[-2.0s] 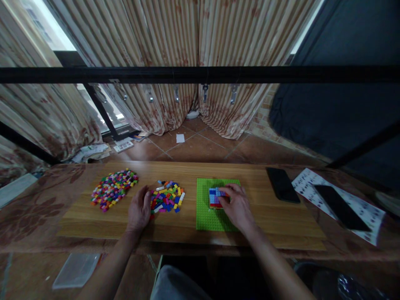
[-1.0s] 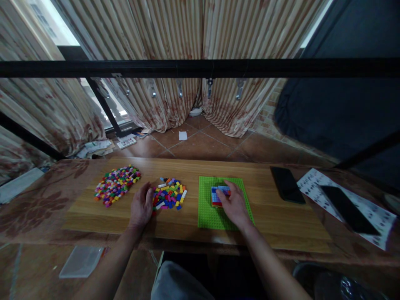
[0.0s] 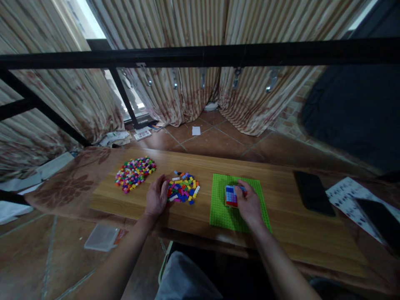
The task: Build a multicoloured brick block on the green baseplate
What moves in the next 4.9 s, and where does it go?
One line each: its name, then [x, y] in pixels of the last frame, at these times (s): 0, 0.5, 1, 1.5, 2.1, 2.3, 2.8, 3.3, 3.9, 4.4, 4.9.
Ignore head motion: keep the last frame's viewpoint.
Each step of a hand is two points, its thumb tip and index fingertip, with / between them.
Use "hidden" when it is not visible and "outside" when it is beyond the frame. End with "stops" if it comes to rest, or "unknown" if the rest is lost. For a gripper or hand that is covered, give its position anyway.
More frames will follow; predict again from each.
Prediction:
small orange brick: hidden hidden hidden hidden hidden hidden [181, 188] [221, 188] [232, 194] [195, 203] [195, 203]
left hand: [167, 182]/[166, 176] [166, 183]/[166, 176] [162, 182]/[163, 175] [157, 181]/[160, 175] stops
right hand: [237, 187]/[236, 182] [240, 188]/[238, 182] [211, 205]/[208, 194] [192, 201]/[188, 196] [182, 189]/[182, 189] [182, 189]/[181, 190] [180, 188]/[177, 190] [220, 189]/[218, 188] [229, 198]/[225, 192] [194, 206]/[189, 202] [190, 196]/[187, 194]

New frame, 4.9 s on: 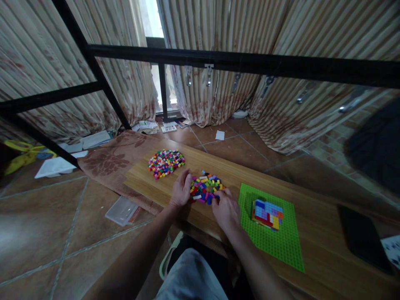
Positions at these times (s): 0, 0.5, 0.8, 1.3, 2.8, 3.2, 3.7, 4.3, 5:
small magenta brick: hidden [225, 193] [261, 198] [261, 199] stops
small magenta brick: hidden hidden hidden hidden hidden hidden [202, 201] [222, 204] [265, 202]
left hand: [190, 175]/[191, 170] [189, 175]/[190, 169] [190, 175]/[190, 169] [241, 185]/[242, 182] [259, 197]/[263, 200] [223, 210]/[227, 207] [201, 201]/[205, 201] [221, 205]/[224, 207] [263, 201]/[266, 204]
right hand: [216, 198]/[213, 195] [230, 196]/[227, 195] [265, 199]/[260, 199] [265, 200]/[258, 199] [265, 199]/[261, 200] [287, 211]/[283, 208] [299, 233]/[293, 229] [309, 238]/[302, 234] [306, 237]/[299, 233]

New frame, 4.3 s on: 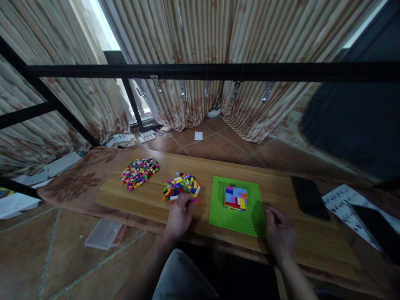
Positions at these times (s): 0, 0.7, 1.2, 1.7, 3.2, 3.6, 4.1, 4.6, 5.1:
small magenta brick: [194, 200] [230, 189] stops
left hand: [193, 201]/[196, 202] [229, 189]/[232, 190] [228, 191]/[232, 190] [230, 189]/[230, 186] [200, 202]/[201, 198] [185, 208]/[187, 204] [171, 203]/[174, 199] [175, 199]/[177, 197] [175, 198]/[175, 198]

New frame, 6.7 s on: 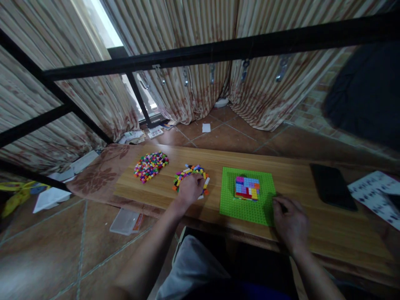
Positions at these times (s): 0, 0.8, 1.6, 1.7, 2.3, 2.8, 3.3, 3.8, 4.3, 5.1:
long white brick: [201, 197] [201, 197] [201, 197] [201, 197] [201, 197] [197, 200] [197, 199] [200, 202] [201, 201] [256, 196]
long white brick: [206, 182] [206, 182] [206, 182] [206, 182] [206, 182] [201, 203] [201, 202] [202, 204] [202, 203] [254, 198]
left hand: [204, 179]/[204, 184] [194, 194]/[194, 198] [196, 195]/[198, 199] [198, 199]/[198, 199] [195, 202]/[197, 203] [194, 201]/[197, 203] [194, 206]/[201, 200] [197, 204]/[203, 200] [198, 204]/[204, 199] [250, 198]/[257, 196]
right hand: [276, 202]/[273, 200] [275, 202]/[272, 199] [276, 202]/[273, 200] [276, 202]/[272, 200] [217, 212]/[213, 203] [206, 204]/[202, 205] [204, 203]/[199, 198] [205, 203]/[202, 205] [206, 203]/[202, 205] [260, 200]/[254, 196]

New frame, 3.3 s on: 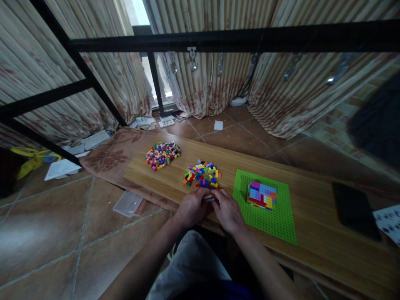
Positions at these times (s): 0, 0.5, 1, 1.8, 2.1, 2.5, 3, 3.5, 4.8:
long white brick: [209, 197] [212, 200] [212, 200] [274, 205] [277, 197] [276, 196] hidden hidden [270, 197]
long white brick: [210, 200] [211, 202] [211, 201] [271, 207] [274, 198] [274, 198] hidden hidden [270, 199]
left hand: [204, 202]/[211, 198] [207, 201]/[214, 198] [208, 201]/[215, 197] [266, 206]/[275, 205] [271, 197]/[278, 201] [271, 199]/[278, 202] [273, 201]/[275, 200] [270, 202]/[275, 199] [216, 198]/[221, 192]
right hand: [214, 201]/[209, 195] [215, 201]/[212, 203] [216, 202]/[211, 203] [278, 210]/[271, 205] [278, 200]/[273, 196] [278, 200]/[272, 195] [277, 195]/[274, 193] [275, 194]/[273, 194] [280, 198]/[275, 198]

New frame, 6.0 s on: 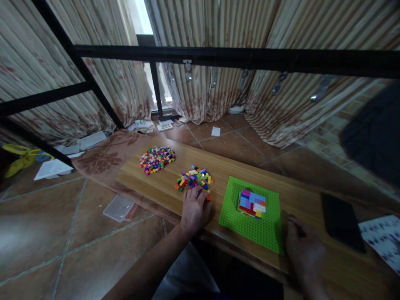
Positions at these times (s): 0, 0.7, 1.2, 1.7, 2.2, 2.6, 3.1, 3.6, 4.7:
small orange brick: [209, 198] hidden hidden hidden hidden hidden [251, 204] stops
small dark blue brick: hidden [203, 194] [203, 194] [203, 194] [203, 194] [203, 194] [203, 194] [203, 193] [220, 190]
left hand: [207, 201]/[209, 195] [254, 206]/[256, 205] [252, 208]/[254, 200] [251, 217]/[253, 203] [250, 216]/[253, 204] [249, 220]/[253, 200] [204, 200]/[201, 191] [201, 194]/[203, 187] [218, 192]/[222, 186]

